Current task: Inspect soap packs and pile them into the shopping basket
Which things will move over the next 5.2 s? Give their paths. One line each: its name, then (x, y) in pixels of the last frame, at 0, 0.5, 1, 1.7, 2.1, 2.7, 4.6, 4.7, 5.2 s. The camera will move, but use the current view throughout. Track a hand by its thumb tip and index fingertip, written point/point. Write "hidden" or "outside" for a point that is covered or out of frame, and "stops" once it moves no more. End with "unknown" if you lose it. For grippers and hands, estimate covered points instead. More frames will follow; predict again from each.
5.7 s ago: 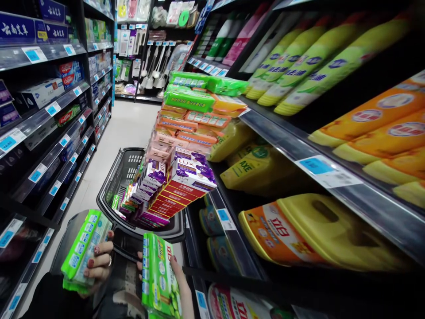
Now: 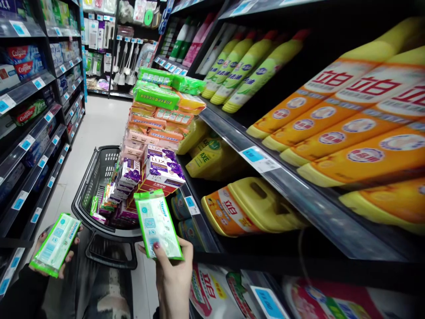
green soap pack: (158, 225) (153, 231) (99, 202) (119, 222) (114, 224) (104, 211) (94, 200) stops
green soap pack: (56, 244) (57, 245) (57, 241) (58, 224) (61, 219) (63, 222) (57, 219) (62, 218) (93, 240)
left hand: (49, 238)/(77, 228) (51, 237)/(79, 229) (50, 233)/(75, 225) (52, 222)/(75, 213) (56, 213)/(78, 211) (58, 212)/(81, 211) (54, 209)/(74, 207) (58, 211)/(76, 214) (75, 265)/(92, 224)
right hand: (158, 240)/(169, 239) (155, 242)/(167, 235) (103, 201)/(106, 193) (127, 216)/(121, 216) (116, 218)/(115, 219) (107, 211)/(107, 206) (90, 199)/(93, 202) (89, 215)/(90, 209) (94, 261)/(106, 214)

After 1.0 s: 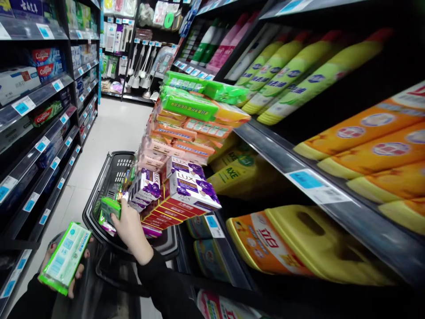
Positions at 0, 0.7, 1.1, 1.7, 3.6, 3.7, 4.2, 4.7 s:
green soap pack: (110, 213) (129, 236) (123, 236) (113, 221) (104, 209) stops
green soap pack: (65, 257) (67, 236) (71, 230) (72, 233) (67, 230) (71, 229) (108, 268) (123, 317)
left hand: (59, 247)/(85, 239) (61, 233)/(84, 224) (65, 223)/(88, 222) (67, 222)/(91, 222) (63, 218)/(84, 217) (67, 221)/(86, 226) (85, 296)/(106, 246) (95, 318)/(96, 272)
right hand: (116, 215)/(119, 205) (139, 231)/(133, 230) (126, 231)/(125, 233) (118, 223)/(118, 218) (101, 208)/(103, 212) (99, 228)/(101, 220) (111, 303)/(122, 235) outside/(141, 286)

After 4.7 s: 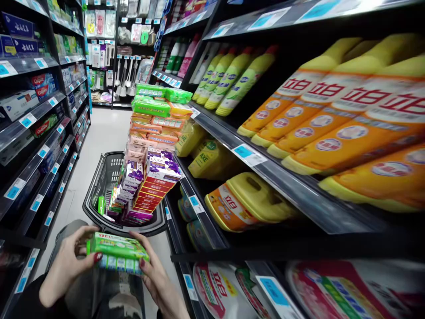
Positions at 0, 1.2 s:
green soap pack: (118, 253) (114, 268)
left hand: (99, 254)/(98, 233) (109, 232)/(127, 264)
right hand: (140, 259)/(131, 237) (131, 250)/(121, 233)

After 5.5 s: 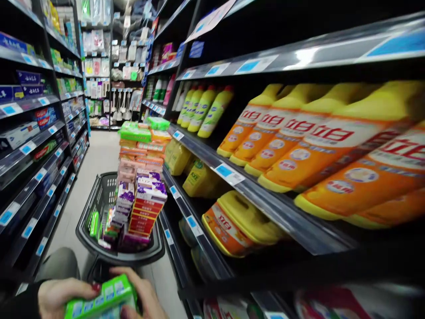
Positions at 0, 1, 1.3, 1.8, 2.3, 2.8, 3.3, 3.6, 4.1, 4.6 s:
green soap pack: (102, 300) (108, 303) (108, 284) (108, 282) (109, 292) (107, 286) (112, 276) (114, 281) (121, 303) (134, 299)
left hand: (90, 288)/(99, 305) outside/(88, 266) (92, 288)/(93, 264) (90, 264)/(95, 275) (85, 265)/(105, 310) (94, 291)/(96, 260) (96, 265)/(98, 280) (96, 290)/(99, 270) outside/(116, 272) outside/(127, 279)
right hand: (122, 306)/(114, 267) outside/(125, 267) (130, 283)/(124, 261) (135, 266)/(118, 276) (120, 273)/(123, 290) (129, 318)/(125, 251) (129, 264)/(119, 271) (130, 285)/(123, 262) unknown

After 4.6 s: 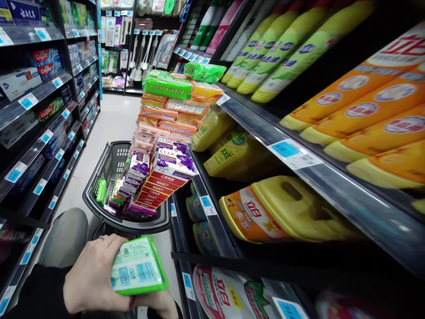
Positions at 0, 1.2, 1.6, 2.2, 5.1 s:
green soap pack: (138, 266) (133, 254) (118, 255) (104, 179) (100, 187)
green soap pack: (204, 72) (204, 72) (204, 72) (204, 72) (131, 242)
left hand: (129, 298)/(132, 248) (113, 250)/(121, 230) (113, 256)/(112, 245) (109, 185)/(104, 182) (102, 271)/(94, 218)
right hand: (129, 309)/(126, 280) (149, 260)/(138, 244) (133, 253)/(132, 228) (143, 249)/(139, 240) unknown

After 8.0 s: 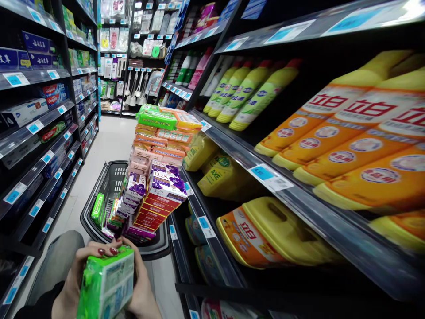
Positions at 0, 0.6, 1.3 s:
green soap pack: (108, 284) (109, 290) (126, 253)
left hand: (108, 289)/(103, 257) (90, 315)/(103, 277) (107, 243)/(127, 239)
right hand: (103, 297)/(117, 237) (118, 311)/(116, 258) (140, 264)/(135, 241)

